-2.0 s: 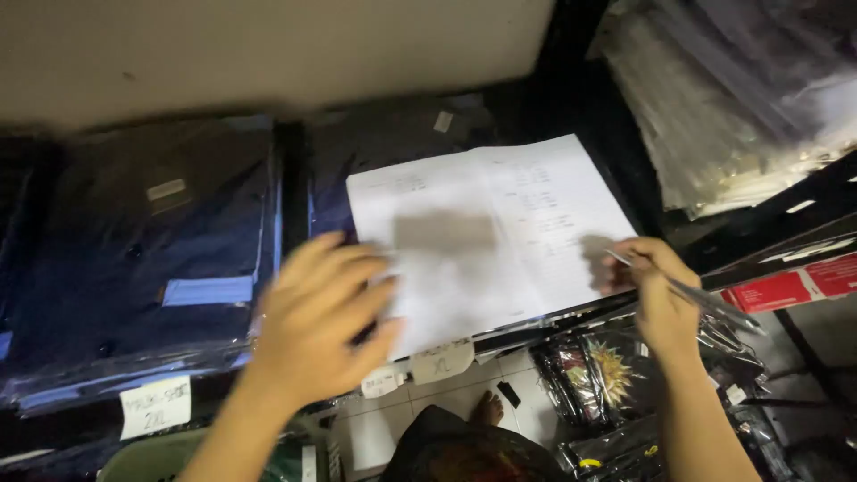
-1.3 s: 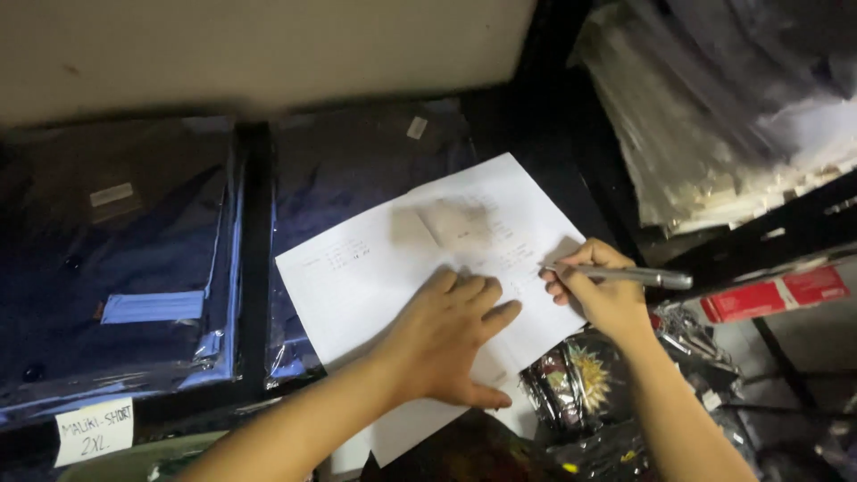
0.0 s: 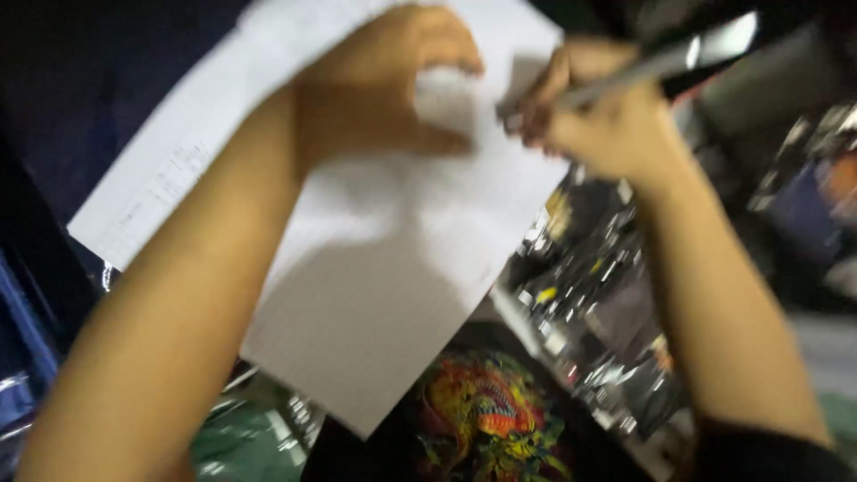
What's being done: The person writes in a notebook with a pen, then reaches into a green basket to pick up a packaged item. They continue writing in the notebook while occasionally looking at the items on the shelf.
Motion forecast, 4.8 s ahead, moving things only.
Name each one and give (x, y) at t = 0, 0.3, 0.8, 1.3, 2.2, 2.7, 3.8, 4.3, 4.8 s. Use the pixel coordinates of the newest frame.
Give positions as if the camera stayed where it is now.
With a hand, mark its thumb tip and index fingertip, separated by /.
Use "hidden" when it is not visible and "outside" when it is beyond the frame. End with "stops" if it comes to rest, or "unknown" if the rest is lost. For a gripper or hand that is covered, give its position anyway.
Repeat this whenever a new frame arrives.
open white lined notebook: (341, 201) (316, 233) (313, 203) (308, 195) (315, 185) stops
silver pen: (629, 75) (560, 104) (551, 95) (548, 96) (546, 96) (548, 90) (571, 57) (569, 88) (569, 82)
left hand: (466, 158)/(480, 81) (436, 166)/(444, 79) (439, 164)/outside (440, 154)/outside (443, 153)/outside stops
right hand: (525, 114)/(547, 116) (478, 125)/(505, 136) (471, 114)/(497, 130) (462, 122)/(490, 133) (461, 119)/(493, 131) (463, 117)/(488, 133) (477, 77)/(506, 94) (481, 108)/(509, 123) (480, 107)/(503, 122)

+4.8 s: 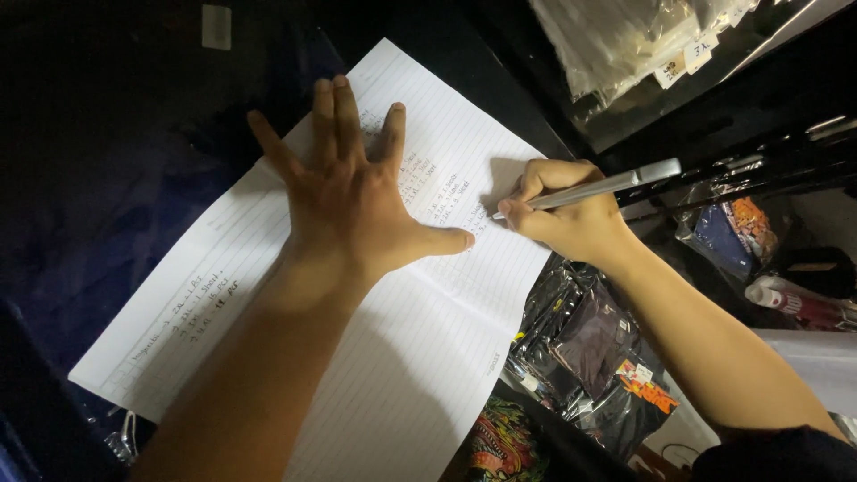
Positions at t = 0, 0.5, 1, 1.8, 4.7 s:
silver pen: (589, 190) (585, 191) (582, 193) (590, 187) (570, 190)
left hand: (473, 247)/(394, 100) (473, 248)/(394, 100) (472, 248)/(394, 102) (471, 249)/(394, 103) (447, 237)/(432, 220)
right hand: (505, 205)/(530, 220) (505, 204)/(527, 220) (498, 207)/(522, 221) (506, 202)/(532, 218) (500, 201)/(514, 191)

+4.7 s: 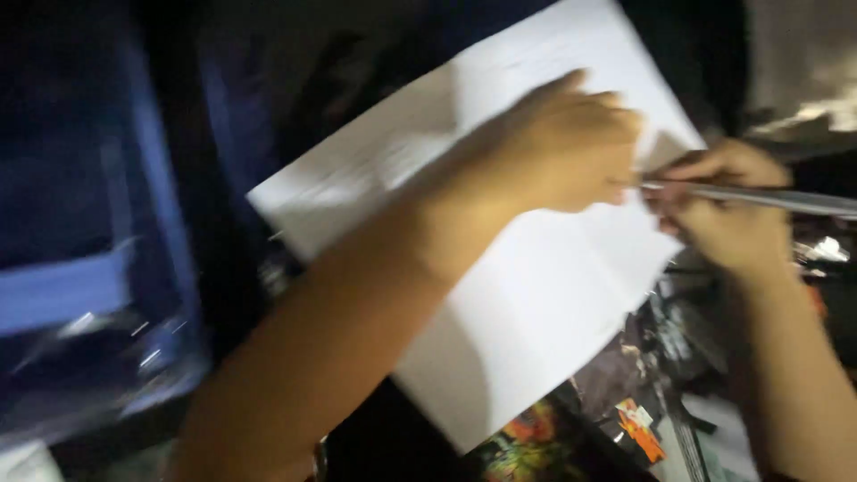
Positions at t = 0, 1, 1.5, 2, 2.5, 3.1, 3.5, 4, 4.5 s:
open white lined notebook: (482, 214) (505, 196) stops
silver pen: (750, 195) (778, 197) (769, 199) (773, 198) (773, 200) (770, 202) (773, 200) (781, 199) (774, 195)
left hand: (620, 197)/(612, 175) (617, 187)/(639, 195) (618, 193)/(631, 198) (618, 195)/(631, 197) (620, 196)/(629, 197) stops
right hand: (665, 185)/(676, 181) (683, 184)/(702, 204) (676, 187)/(703, 206) (677, 188)/(705, 209) (679, 186)/(713, 209) (678, 188)/(709, 211) (680, 183)/(707, 206) stops

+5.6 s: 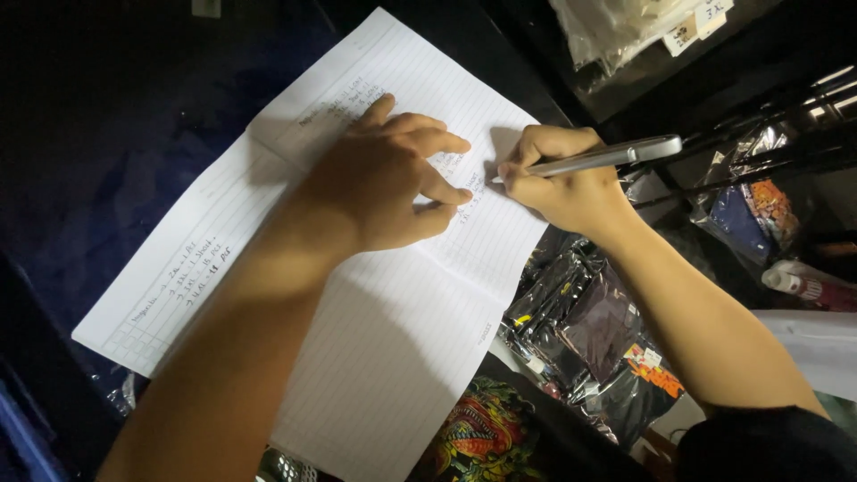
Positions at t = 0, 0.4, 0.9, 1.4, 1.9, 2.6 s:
open white lined notebook: (341, 244) (343, 244) (342, 248) (367, 252) (418, 252) (389, 236)
silver pen: (587, 161) (586, 162) (609, 156) (598, 326) (574, 373) (726, 302)
left hand: (450, 204)/(459, 210) (458, 200)/(454, 211) (457, 202)/(456, 212) (461, 195)/(448, 204) (488, 241)/(465, 151) (413, 392)/(425, 310)
right hand: (505, 169)/(532, 186) (505, 171)/(527, 186) (525, 147)/(553, 171) (573, 333)/(545, 283) (548, 309)/(535, 324) (689, 236)/(707, 252)

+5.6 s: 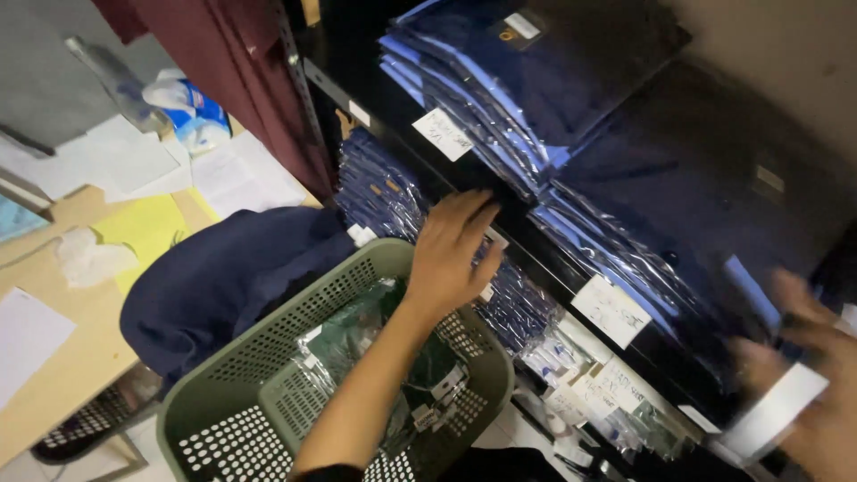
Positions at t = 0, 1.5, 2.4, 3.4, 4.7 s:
stack of plastic-wrapped navy garments: (529, 74) (496, 89) (505, 95) (505, 93) (515, 86)
left hand: (501, 239)/(501, 213) (497, 202)/(502, 170) (499, 204)/(505, 174) (503, 207)/(510, 145) (512, 204)/(512, 150)

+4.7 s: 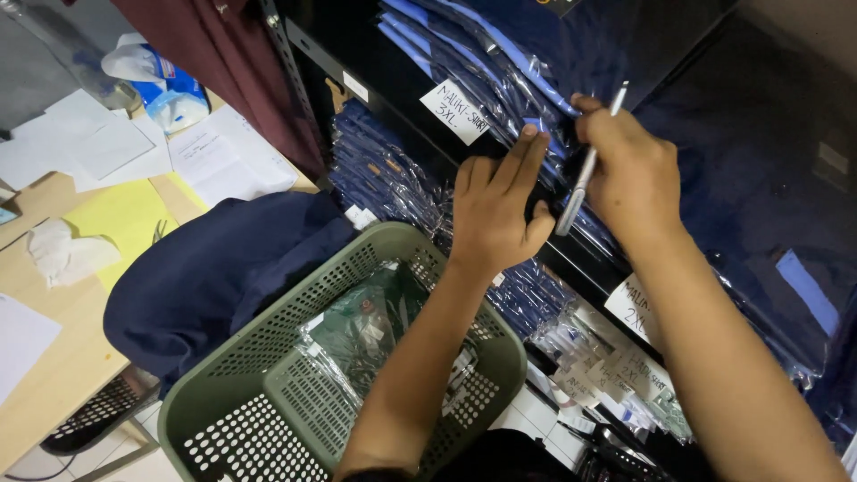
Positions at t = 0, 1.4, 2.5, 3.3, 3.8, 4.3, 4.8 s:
silver pen: (591, 161) (588, 158) (589, 164) (586, 158) (631, 270) outside outside
left hand: (544, 199)/(547, 136) (539, 200)/(537, 157) (534, 202)/(527, 165) (537, 193)/(532, 170) (553, 199)/(550, 159) (575, 216)/(606, 165) unknown
right hand: (582, 133)/(583, 141) (584, 143)/(585, 135) (581, 153)/(588, 150) (583, 149)/(587, 139) (594, 267)/(629, 231) outside outside

